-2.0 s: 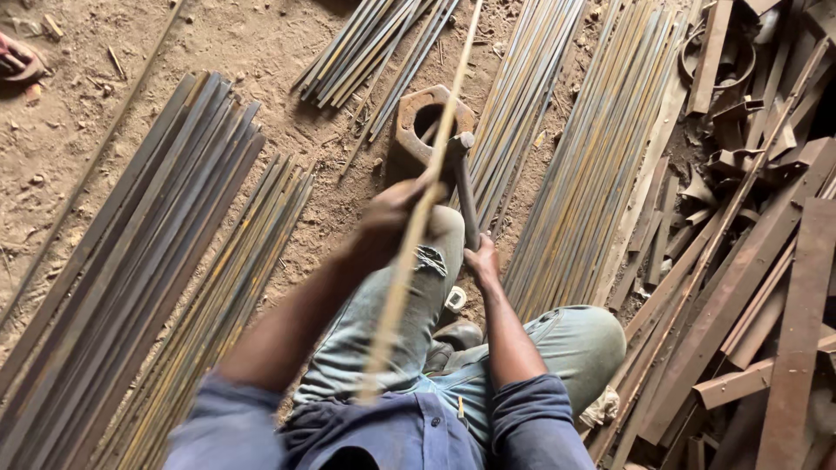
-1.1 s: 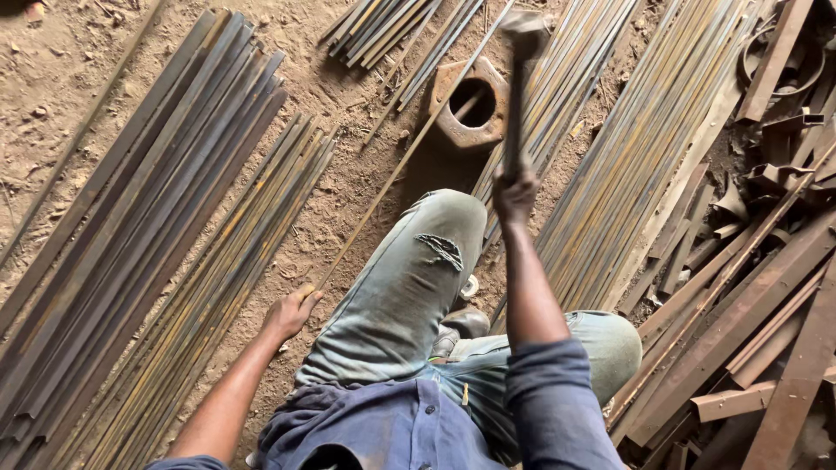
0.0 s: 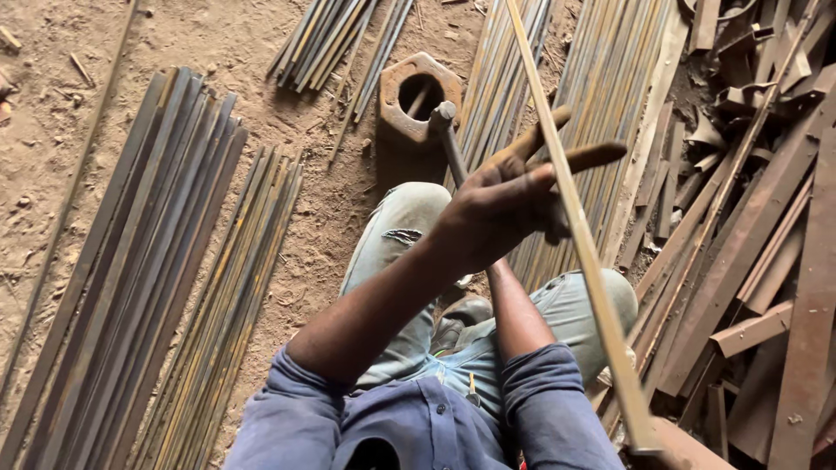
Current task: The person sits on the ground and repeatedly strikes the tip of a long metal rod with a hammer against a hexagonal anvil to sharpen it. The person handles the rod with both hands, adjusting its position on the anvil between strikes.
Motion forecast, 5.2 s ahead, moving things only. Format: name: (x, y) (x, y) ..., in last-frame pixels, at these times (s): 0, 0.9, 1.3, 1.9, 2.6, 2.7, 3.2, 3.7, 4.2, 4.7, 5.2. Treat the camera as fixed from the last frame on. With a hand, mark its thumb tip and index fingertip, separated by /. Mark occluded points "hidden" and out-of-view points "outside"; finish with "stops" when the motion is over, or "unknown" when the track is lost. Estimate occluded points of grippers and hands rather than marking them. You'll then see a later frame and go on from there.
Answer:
long thin rusty metal rod: (549, 131) (564, 114) (415, 126) (372, 153) (354, 142) (342, 147) (399, 146) (360, 143) (365, 160) (359, 170) (366, 144)
long-handled metal hammer: (453, 154) (456, 152) (459, 162) (495, 78) (442, 152) (448, 158) (449, 176) (450, 171) (477, 103) (431, 116) (450, 158)
left hand: (536, 171)/(569, 111) (541, 113)/(570, 139) (391, 204)/(394, 234) (319, 281)/(327, 301) (319, 236)/(319, 260) (319, 205)/(321, 233) (414, 103)/(397, 114) (334, 230)/(329, 240) (301, 327)/(300, 326) (282, 363)/(277, 359) (319, 293)/(316, 294)
right hand: (471, 220)/(474, 206) (466, 221)/(471, 209) (465, 223)/(469, 214) (460, 154)/(472, 154) (453, 209)/(461, 199) (461, 218)/(465, 206) (464, 232)/(467, 219) (448, 227)/(455, 224) (465, 177)/(473, 171) (451, 172)/(454, 158) (468, 220)/(471, 204)

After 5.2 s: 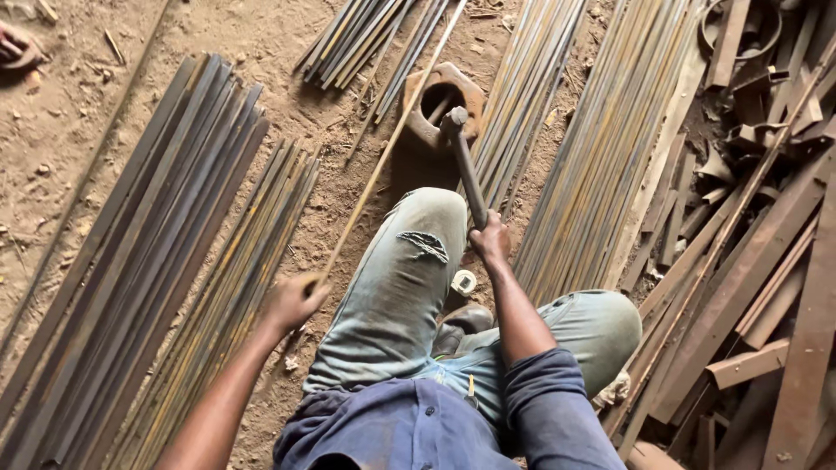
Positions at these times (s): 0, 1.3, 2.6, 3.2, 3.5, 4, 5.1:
long thin rusty metal rod: (388, 148) (603, 158) (397, 131) (388, 154) (392, 149) (372, 100) (379, 148)
long-handled metal hammer: (468, 170) (492, 172) (478, 166) (465, 109) (479, 148) (455, 184) (496, 126)
left hand: (327, 290)/(323, 291) (581, 151)/(621, 181) (345, 235)/(345, 231) (313, 278)/(314, 277) (312, 264)/(315, 270) (371, 120)/(350, 112) (317, 255)/(319, 255)
right hand: (480, 232)/(484, 217) (560, 188)/(589, 190) (479, 229)/(484, 215) (471, 171)/(479, 157) (476, 214)/(482, 199) (468, 242)/(474, 226) (486, 182)/(482, 193)

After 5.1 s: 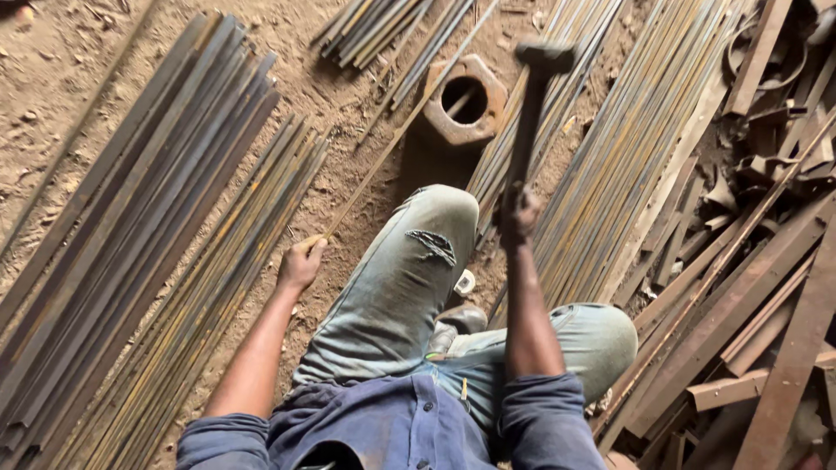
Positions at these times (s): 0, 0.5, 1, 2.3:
long thin rusty metal rod: (401, 133) (408, 139) (424, 116) (617, 175)
long-handled metal hammer: (528, 128) (474, 124) (474, 169) (470, 149)
left hand: (325, 237)/(326, 237) (322, 260)/(325, 258) (390, 192)/(388, 201) (590, 93)/(602, 139)
right hand: (510, 184)/(503, 195) (484, 164)/(479, 176) (481, 212)/(480, 224) (483, 213)/(481, 228)

